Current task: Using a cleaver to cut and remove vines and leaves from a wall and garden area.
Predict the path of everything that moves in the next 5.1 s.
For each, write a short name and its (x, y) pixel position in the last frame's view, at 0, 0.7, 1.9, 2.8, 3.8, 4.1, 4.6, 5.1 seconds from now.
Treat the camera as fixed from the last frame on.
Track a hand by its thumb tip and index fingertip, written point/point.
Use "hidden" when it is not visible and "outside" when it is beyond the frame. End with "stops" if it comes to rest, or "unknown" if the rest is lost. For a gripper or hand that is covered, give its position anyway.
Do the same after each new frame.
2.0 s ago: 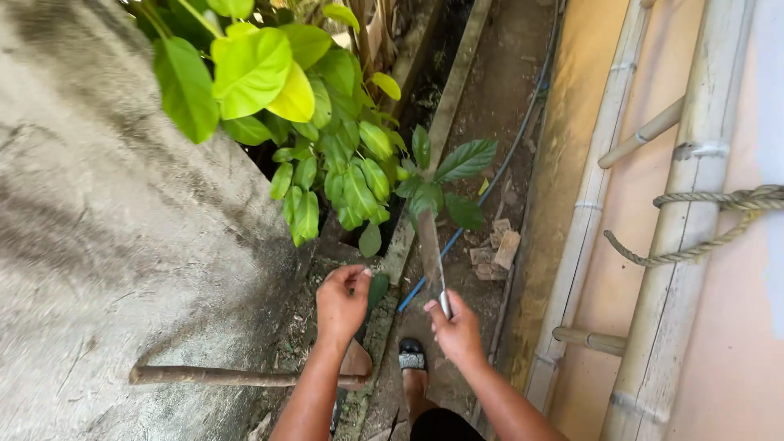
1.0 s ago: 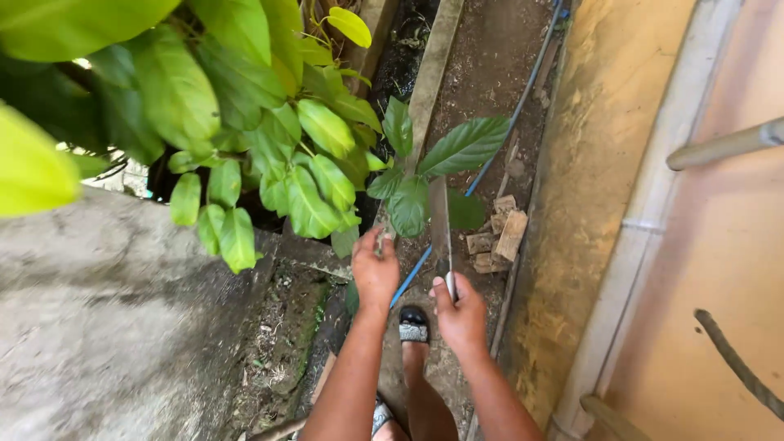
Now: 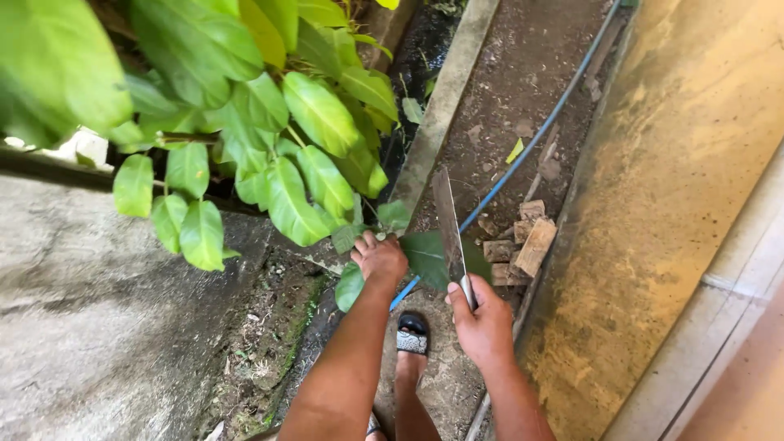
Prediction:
steel cleaver: (451, 235) (319, 259) (279, 287) outside outside outside outside outside
dark green leafy sprig: (390, 250) (263, 272) (274, 324) outside outside outside outside hidden
left hand: (396, 246)/(392, 236) (248, 258)/(248, 262) (251, 312)/(255, 321) outside outside outside outside outside
right hand: (452, 287)/(454, 280) (343, 309)/(350, 297) (290, 313)/(301, 314) outside outside outside outside outside

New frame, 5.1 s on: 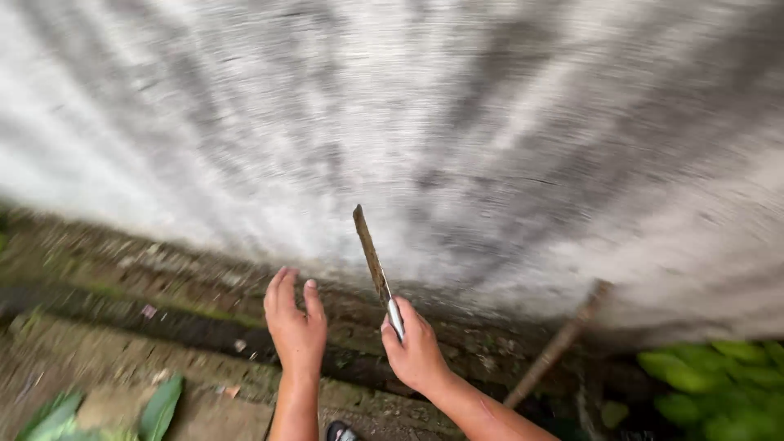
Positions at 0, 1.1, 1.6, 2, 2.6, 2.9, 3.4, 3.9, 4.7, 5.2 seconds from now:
steel cleaver: (375, 269) outside outside outside outside outside outside outside outside outside
bunch of lime-green vines: outside outside outside outside outside outside outside outside outside (753, 436)
left hand: (310, 284)/(295, 270) outside outside outside outside outside outside outside outside (773, 414)/(764, 404)
right hand: (384, 327)/(389, 304) outside outside outside outside outside outside outside outside outside

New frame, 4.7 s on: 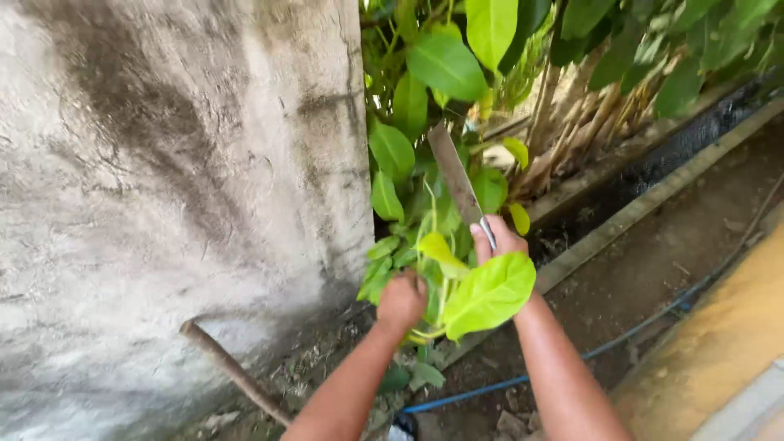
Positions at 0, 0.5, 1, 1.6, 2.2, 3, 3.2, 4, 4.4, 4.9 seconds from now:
steel cleaver: (458, 181) (468, 274) (461, 279) (480, 175) (447, 236) (464, 206) (457, 220) (488, 241) (448, 243) (477, 217)
bunch of lime-green vines: (451, 288) (391, 326) (393, 314) (423, 226) (422, 242) (414, 235) (425, 237) (413, 249) (407, 258) (425, 253)
left hand: (421, 280)/(413, 280) (352, 322)/(347, 317) (371, 300)/(362, 301) (418, 211)/(413, 191) (431, 194)/(402, 189) (411, 200)/(399, 199) (433, 202)/(414, 194) (409, 208)/(403, 206) (404, 212)/(402, 210) (419, 218)/(405, 209)
right hand: (475, 226)/(480, 224) (468, 310)/(474, 307) (458, 321)/(468, 311) (474, 191)/(479, 191) (450, 252)/(452, 247) (469, 221)/(470, 221) (465, 239)/(461, 235) (498, 272)/(497, 269) (456, 259)/(455, 253) (502, 249)/(503, 247)

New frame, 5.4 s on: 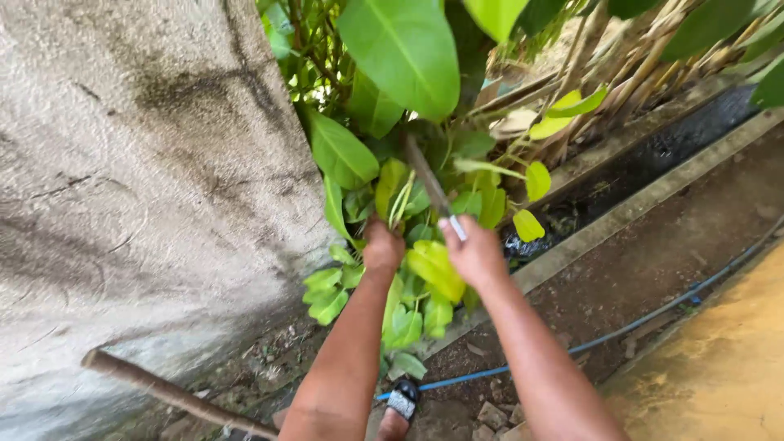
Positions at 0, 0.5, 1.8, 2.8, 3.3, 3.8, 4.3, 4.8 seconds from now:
steel cleaver: (432, 186) (429, 179) (428, 195) (435, 291) (436, 298) (438, 307) (405, 350) (402, 339)
bunch of lime-green vines: (410, 263) (408, 258) (408, 282) (388, 302) (390, 310) (373, 338) (355, 368) (354, 361)
left hand: (395, 227)/(372, 211) (395, 232)/(373, 210) (393, 278)/(388, 252) (377, 328)/(376, 301) (375, 355)/(383, 334) (359, 393)/(366, 365) (321, 427)/(336, 397) (330, 413)/(339, 395)
right hand: (442, 224)/(453, 232) (449, 223)/(460, 230) (447, 241)/(459, 239) (430, 297)/(439, 292) (426, 296)/(435, 299) (445, 339)/(454, 348) (398, 375)/(410, 374) (373, 373)/(376, 366)

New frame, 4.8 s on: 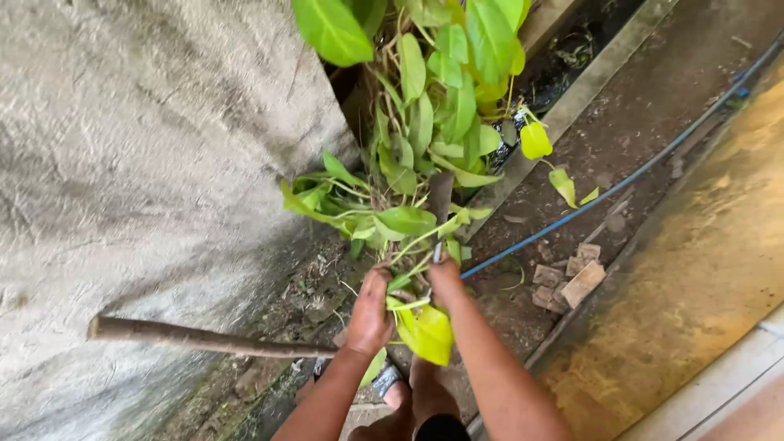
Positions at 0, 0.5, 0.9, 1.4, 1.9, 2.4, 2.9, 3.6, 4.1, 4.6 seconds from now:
steel cleaver: (440, 213) (443, 205) (445, 180) (429, 217) (445, 136) (422, 207) (456, 161) (455, 267) (337, 319) (363, 399)
bunch of lime-green vines: (398, 239) (402, 226) (405, 202) (381, 198) (373, 213) (378, 246) (374, 254) (347, 338) (270, 439) outside
left hand: (390, 299)/(394, 278) (403, 293)/(411, 268) (405, 245)/(416, 193) (391, 226)/(392, 209) (397, 258)/(391, 234) (386, 303)/(382, 278) (380, 317)/(375, 294) outside/(357, 400) outside outside
right hand: (420, 256)/(421, 250) (418, 246)/(416, 241) (421, 231)/(418, 217) (409, 247)/(407, 247) (464, 195)/(466, 190) (431, 241)/(433, 233) (454, 206)/(464, 208) (451, 315)/(461, 324) (356, 399)/(378, 396) (363, 435)/(377, 429)

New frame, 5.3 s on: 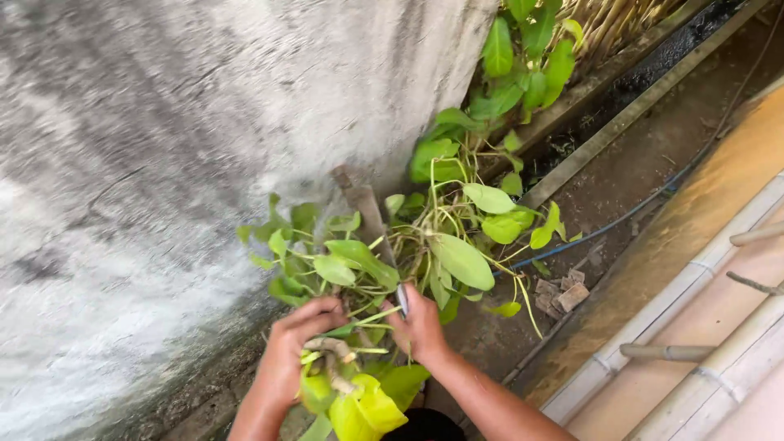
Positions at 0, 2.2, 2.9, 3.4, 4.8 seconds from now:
steel cleaver: (381, 245) hidden outside outside outside
bunch of lime-green vines: (374, 276) hidden outside outside outside

